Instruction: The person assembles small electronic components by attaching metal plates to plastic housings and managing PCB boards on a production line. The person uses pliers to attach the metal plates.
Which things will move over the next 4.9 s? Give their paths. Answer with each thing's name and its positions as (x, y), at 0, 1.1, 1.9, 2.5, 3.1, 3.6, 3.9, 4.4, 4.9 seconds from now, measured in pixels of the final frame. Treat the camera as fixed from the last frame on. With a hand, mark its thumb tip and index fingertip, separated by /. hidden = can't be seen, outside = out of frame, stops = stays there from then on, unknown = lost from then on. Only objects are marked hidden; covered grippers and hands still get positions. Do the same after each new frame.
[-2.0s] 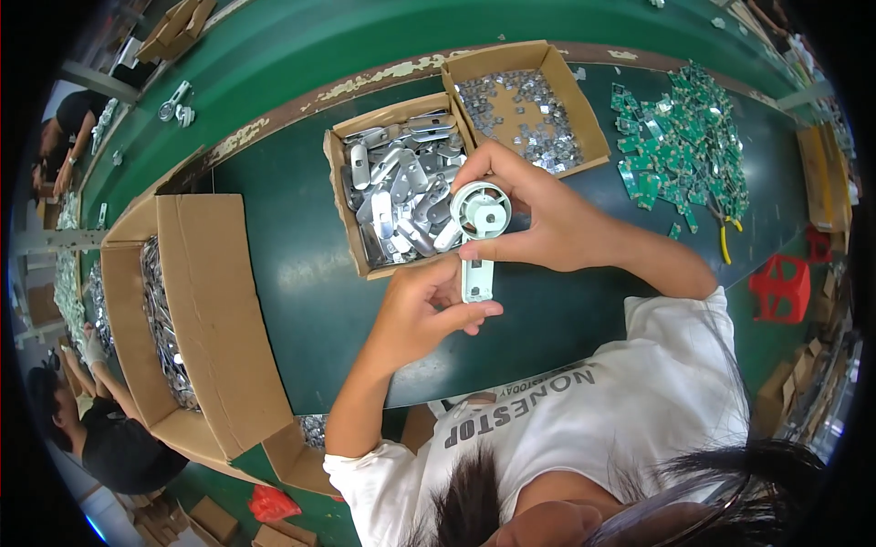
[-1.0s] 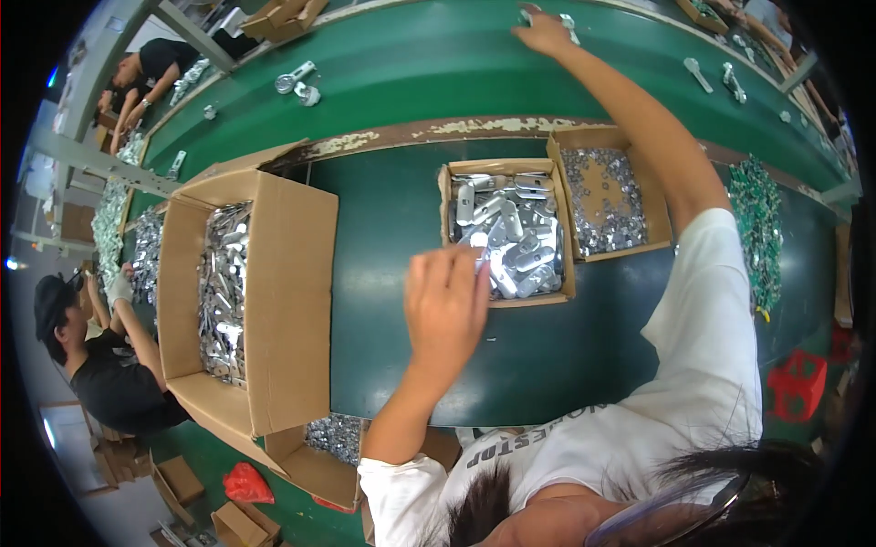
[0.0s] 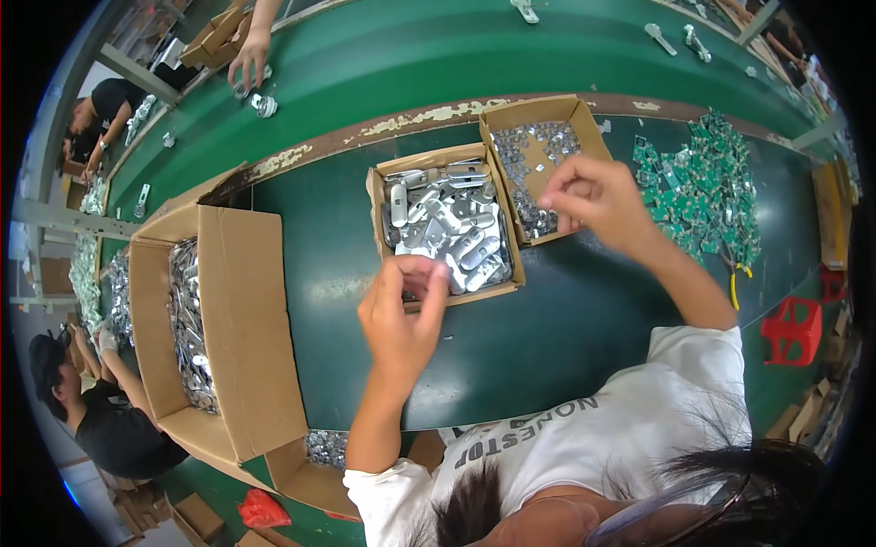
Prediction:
pale green plastic fan housing: (263, 105) (263, 105) (263, 105) (263, 105) (263, 105) (263, 105) (263, 105) (361, 61) (484, 264)
oblong silver metal plate: (415, 280) (485, 280) (476, 281) (476, 283) (480, 279) (477, 279) (475, 272) (455, 264) (480, 275)
small square silver button: (542, 204) (494, 264) (472, 281) (474, 279) (474, 275) (472, 275) (475, 264) (454, 253) (480, 270)
left hand: (443, 272)/(430, 272) (455, 292)/(471, 269) (468, 292)/(470, 266) (468, 289)/(459, 253) (469, 289)/(463, 257) (467, 288)/(459, 253) (464, 284)/(454, 249) (445, 278)/(432, 242) (464, 291)/(455, 254)
right hand: (546, 208)/(551, 204) (508, 266)/(501, 252) (491, 290)/(488, 279) (491, 292)/(492, 278) (490, 283)/(487, 270) (489, 283)/(487, 264) (472, 171)/(460, 135) (382, 69)/(381, 47) (523, 282)/(507, 232)

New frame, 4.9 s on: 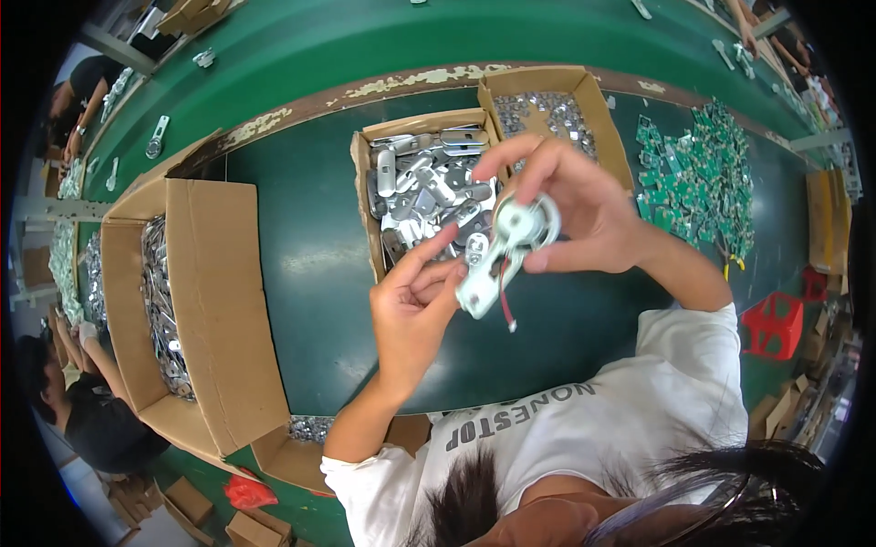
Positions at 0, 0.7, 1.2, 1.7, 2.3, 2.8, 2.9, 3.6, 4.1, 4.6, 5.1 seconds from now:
pale green plastic fan housing: (506, 249) (483, 240) (501, 268) (504, 271) (501, 273) (508, 216) (472, 101) hidden hidden outside outside
left hand: (459, 269)/(449, 228) (462, 273)/(458, 235) (495, 305)/(495, 263) (491, 307)/(489, 276) (492, 301)/(489, 268) (509, 304)/(518, 318) (519, 314)/(520, 320) (509, 301)/(516, 287) (450, 262)/(454, 246) (389, 331)/(410, 307) (443, 254)/(424, 226)
right hand: (530, 265)/(517, 209) (499, 236)/(461, 203) (472, 266)/(478, 239) (478, 290)/(489, 269) (479, 282)/(487, 258) (473, 195)/(475, 182) (453, 88)/(455, 83) (549, 134)/(549, 120) outside outside (489, 24)/(491, 5)

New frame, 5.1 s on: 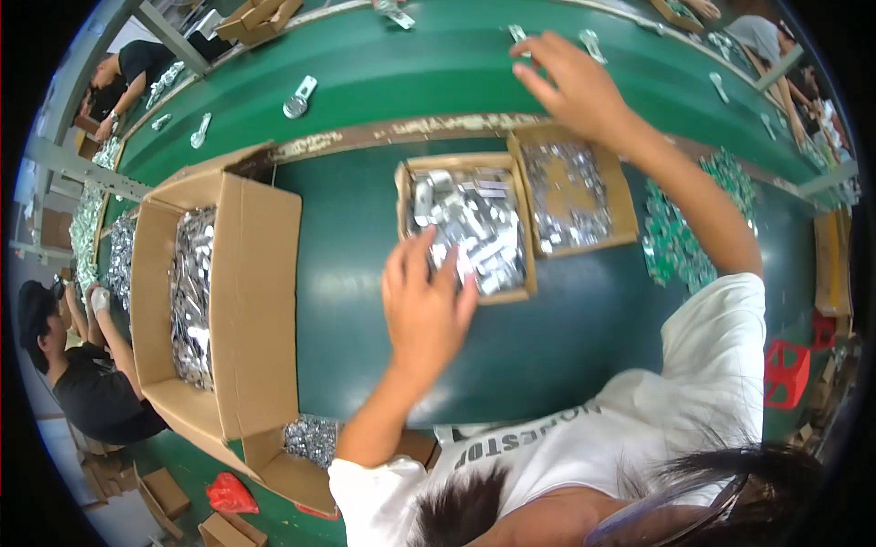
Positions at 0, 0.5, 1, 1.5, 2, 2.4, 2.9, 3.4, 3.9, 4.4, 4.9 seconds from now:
oblong silver metal plate: hidden hidden (469, 268) (486, 261) (498, 281) (499, 273) (496, 281) (466, 282) (538, 336) (532, 310) (533, 312)
small square silver button: hidden hidden hidden (574, 202) (498, 273) (495, 283) (530, 305) (556, 322) (577, 336) (537, 313) (536, 314)
left hand: (467, 282)/(453, 254) (466, 272)/(450, 269) (475, 280)/(466, 275) (486, 269)/(470, 268) (495, 285)/(483, 284) (497, 287)/(488, 269) (473, 276)/(485, 270) (457, 277)/(467, 270) (532, 340)/(539, 312) (526, 322)/(529, 311) (528, 326)/(529, 317)
right hand: (526, 78)/(529, 61) (562, 199)/(563, 197) (553, 243)/(550, 235) (582, 206)/(583, 201) (512, 290)/(510, 272) (512, 289)/(505, 281) (509, 289)/(505, 277) (593, 335)/(583, 321) (583, 340)/(584, 330) (547, 324)/(546, 312) (539, 323)/(546, 311)

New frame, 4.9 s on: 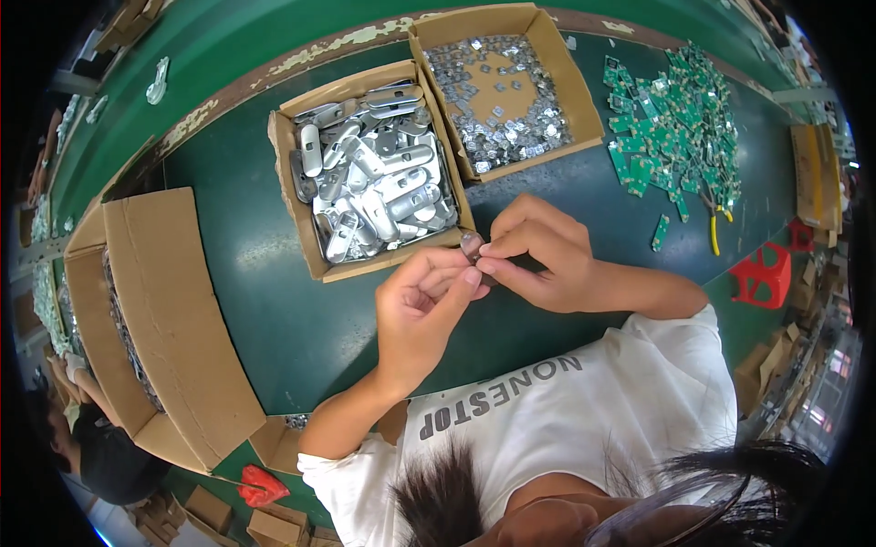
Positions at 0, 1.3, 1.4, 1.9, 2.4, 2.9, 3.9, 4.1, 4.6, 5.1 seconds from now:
pale green plastic fan housing: (157, 82) (157, 82) (163, 62) (182, 28) (490, 255) (479, 238) (485, 254) (487, 256) (474, 107) outside
left hand: (470, 274)/(471, 261) (463, 275)/(469, 244) (468, 274)/(473, 246) (472, 271)/(480, 242) (469, 283)/(476, 255) (465, 276)/(473, 248) (475, 297)/(468, 251) (476, 292)/(473, 240) (512, 324)/(500, 234) (370, 232)/(358, 204)
right hand: (485, 265)/(489, 251) (239, 57)/(197, 56) (200, 85)/(167, 83) (216, 19)/(219, 7) (464, 254)/(456, 203) (447, 235)/(437, 194) (454, 252)/(444, 208) (457, 251)/(446, 210) (433, 102)/(423, 65) outside

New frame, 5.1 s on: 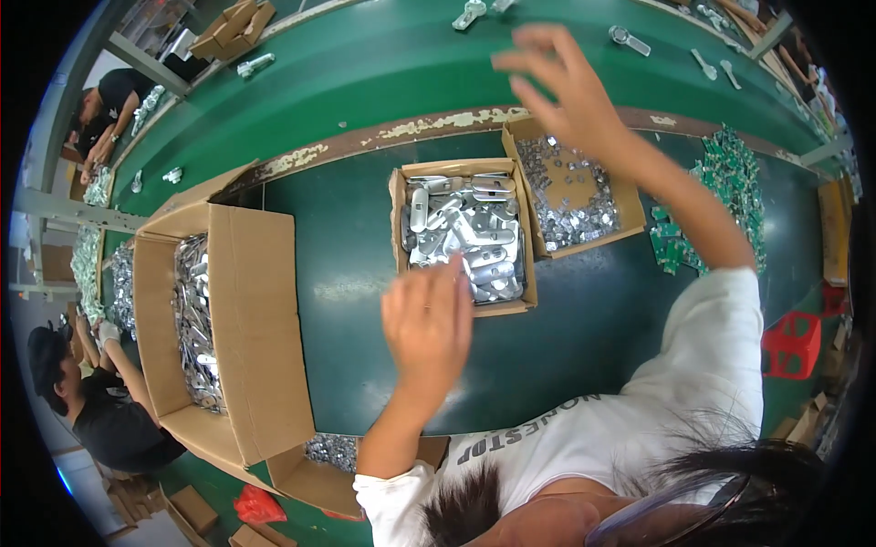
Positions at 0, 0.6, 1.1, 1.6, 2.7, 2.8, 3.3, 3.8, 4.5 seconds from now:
oblong silver metal plate: hidden (469, 262) (454, 260) (499, 283) (511, 295) (512, 296) (504, 295) (510, 297) (513, 298)
left hand: (461, 286)/(459, 263) (475, 285)/(480, 267) (451, 278)/(445, 271) (494, 302)/(488, 272) (501, 308)/(500, 292) (500, 304)/(499, 293) (496, 303)/(494, 298) (499, 306)/(501, 295) (501, 305)/(503, 290)
right hand: (526, 84)/(514, 60) (564, 194)/(566, 181) (581, 212)/(581, 205) (535, 305)/(534, 294) (521, 300)/(521, 291) (524, 299)/(516, 289) (521, 302)/(527, 294) (521, 307)/(525, 297) (525, 300)/(520, 290)

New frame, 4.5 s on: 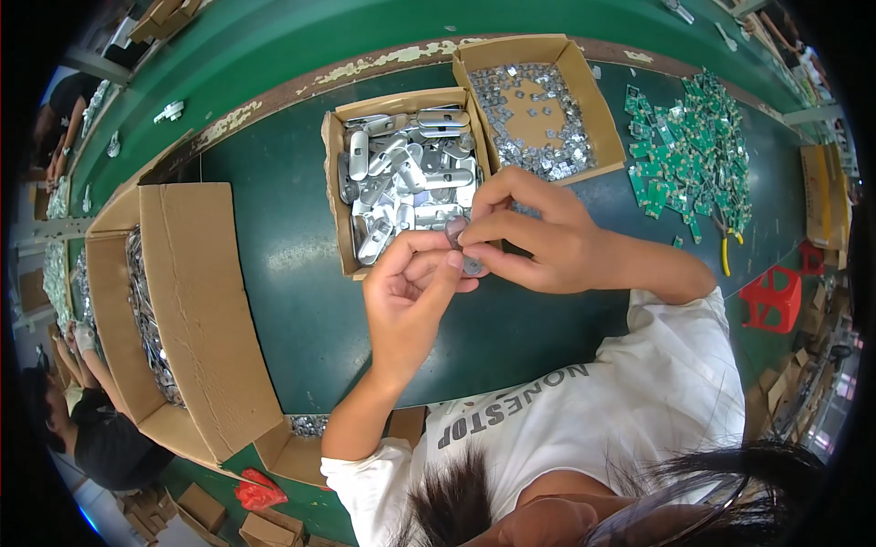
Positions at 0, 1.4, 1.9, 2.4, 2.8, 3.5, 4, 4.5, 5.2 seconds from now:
pale green plastic fan housing: (170, 111) (194, 68) (545, 272) (541, 261) (540, 261) (539, 254) (542, 259) (548, 270) (556, 281)
left hand: (452, 257)/(454, 240) (346, 320)/(348, 295) (492, 289)/(503, 272) (496, 282)/(510, 272) (496, 280)/(507, 265) (511, 295)/(513, 266) (510, 293)/(512, 268) (515, 300)/(519, 270) (527, 313)/(534, 272)
right hand: (480, 249)/(471, 238) (241, 74)/(238, 49) (555, 270)/(520, 228) (540, 259)/(507, 221) (537, 254)/(503, 218) (536, 248)/(511, 228) (525, 259)/(509, 239) (522, 270)/(514, 250) (535, 278)/(529, 256)

